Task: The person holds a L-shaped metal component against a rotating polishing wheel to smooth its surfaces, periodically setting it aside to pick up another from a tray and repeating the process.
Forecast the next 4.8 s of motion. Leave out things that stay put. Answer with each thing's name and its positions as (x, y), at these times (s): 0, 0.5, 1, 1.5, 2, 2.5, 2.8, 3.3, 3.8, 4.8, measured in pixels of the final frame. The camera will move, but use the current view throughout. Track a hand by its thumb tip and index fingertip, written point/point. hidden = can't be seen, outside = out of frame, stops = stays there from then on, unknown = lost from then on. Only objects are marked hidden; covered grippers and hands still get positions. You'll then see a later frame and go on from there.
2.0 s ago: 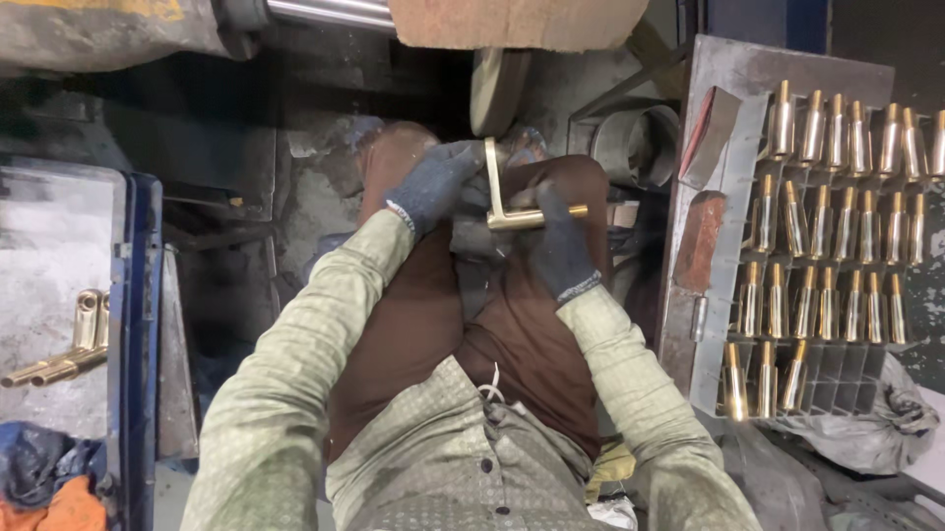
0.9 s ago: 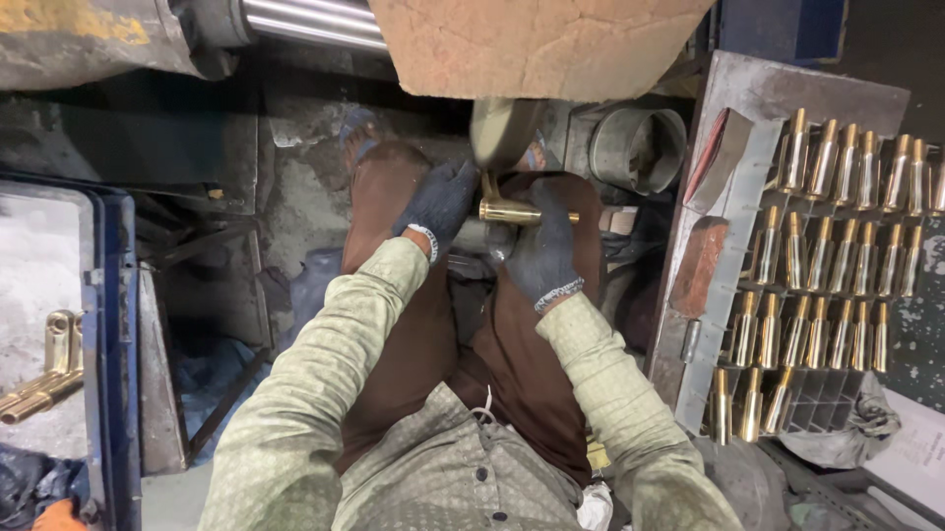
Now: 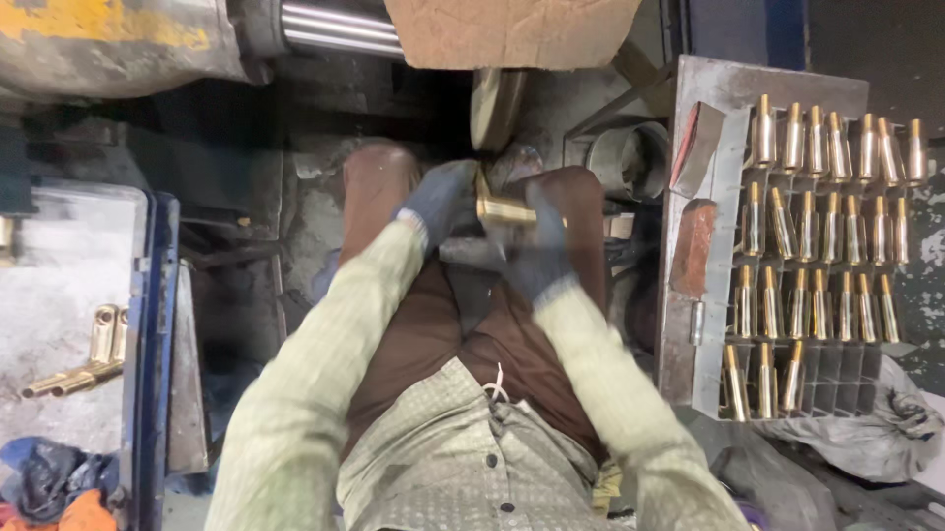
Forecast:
L-shaped brass handle: (499, 208) (504, 241) (511, 225) (517, 221) (503, 192) (462, 174) (499, 259) (529, 296) (507, 214) (504, 218)
left hand: (480, 166)/(496, 169) (535, 240)/(521, 209) (485, 180)/(490, 151) (462, 148)/(489, 148) (425, 127)/(474, 142) (427, 126)/(463, 153) (442, 139)/(482, 158) (465, 189)/(492, 185) (441, 154)/(484, 161) (428, 162)/(471, 171)
right hand: (534, 180)/(501, 192) (468, 249)/(481, 231) (448, 255)/(440, 252) (475, 205)/(470, 220) (460, 166)/(453, 175) (442, 176)/(444, 155) (445, 259)/(435, 254) (461, 303)/(455, 298) (470, 243)/(477, 254) (482, 255)/(493, 255)

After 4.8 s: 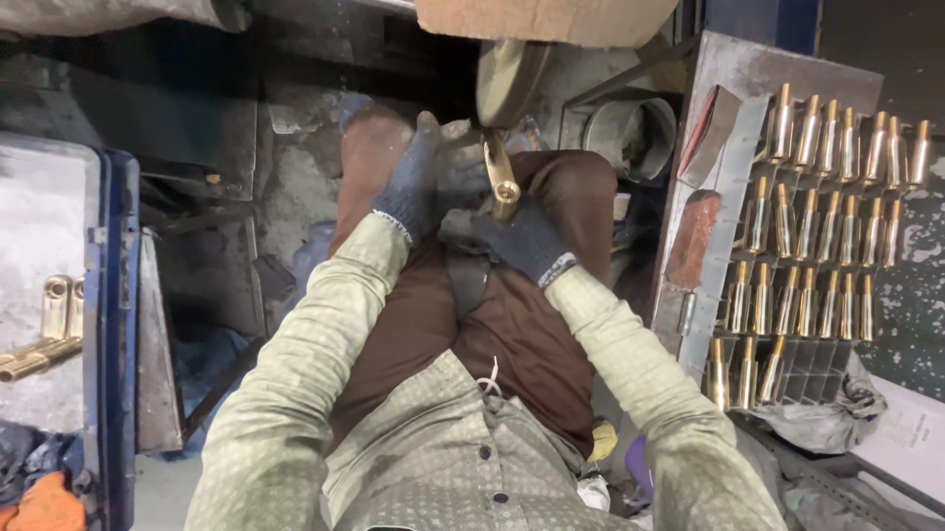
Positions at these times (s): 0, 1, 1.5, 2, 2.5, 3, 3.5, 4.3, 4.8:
L-shaped brass handle: (502, 183) (492, 169) (537, 169) (519, 138) (512, 152) (528, 228) (523, 145) (513, 131) (535, 198)
left hand: (424, 117)/(470, 130) (464, 106)/(478, 118) (501, 162)/(515, 161) (488, 149)/(499, 162) (487, 151)/(492, 166) (471, 159)/(501, 164) (427, 112)/(464, 120) (431, 118)/(458, 116) (454, 180)/(482, 180)
right hand: (477, 221)/(489, 222) (461, 212)/(462, 205) (510, 195)/(527, 176) (514, 167)/(528, 146) (503, 180)/(515, 185) (526, 300)/(525, 285) (508, 171)/(506, 159) (501, 146)/(496, 156) (502, 225)/(508, 212)

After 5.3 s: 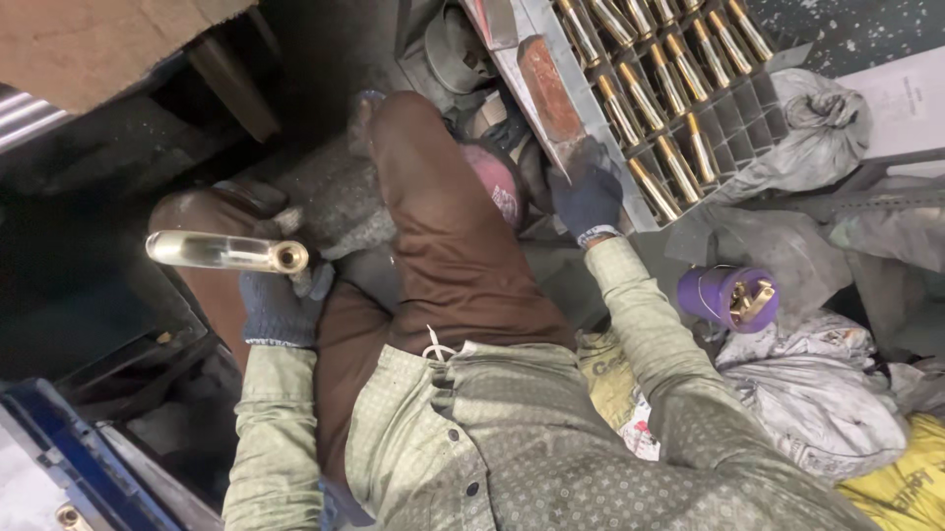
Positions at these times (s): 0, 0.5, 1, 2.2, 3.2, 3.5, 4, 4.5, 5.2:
L-shaped brass handle: (236, 254) (266, 229) (283, 228) (271, 172) (306, 229) (294, 188) (288, 160) (289, 152) (274, 174)
short steel rod: (564, 167) (564, 154) (319, 233) (295, 163) (347, 218) (313, 177) (312, 142) (303, 147) (285, 161)
left hand: (259, 232)/(280, 243) (266, 223)/(294, 213) (232, 222)/(266, 222) (180, 175)/(187, 158) (211, 224)/(204, 190) (201, 184)/(203, 164) (203, 171)/(202, 151) (207, 171)/(204, 149) (201, 177)/(199, 157)
right hand: (546, 168)/(583, 135) (566, 169)/(577, 162) (374, 221)/(360, 199) (318, 166)/(302, 156) (349, 217)/(351, 200) (328, 176)/(315, 152) (321, 153)/(311, 134) (318, 149)/(308, 142) (295, 138)/(311, 154)

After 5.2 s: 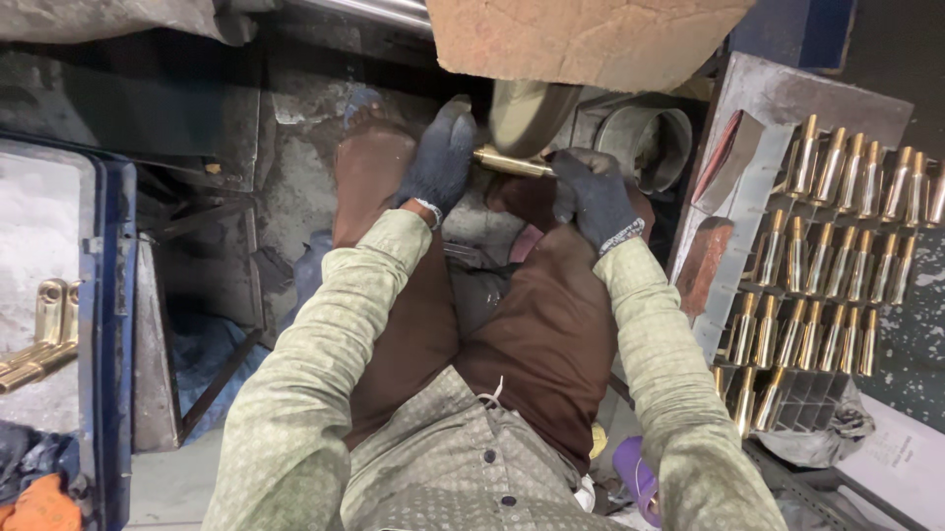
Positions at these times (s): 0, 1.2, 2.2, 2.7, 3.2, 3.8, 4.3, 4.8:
short steel rod: (558, 174) (548, 167) (542, 162) (544, 165) (543, 166) (565, 173) (559, 178) (553, 175)
right hand: (561, 158)/(556, 176) (550, 159)/(545, 156) (554, 143)/(550, 159) (555, 139)/(556, 162) (554, 139)/(538, 156) (551, 178)/(553, 158) (546, 175)/(549, 166) (548, 172)/(552, 170)

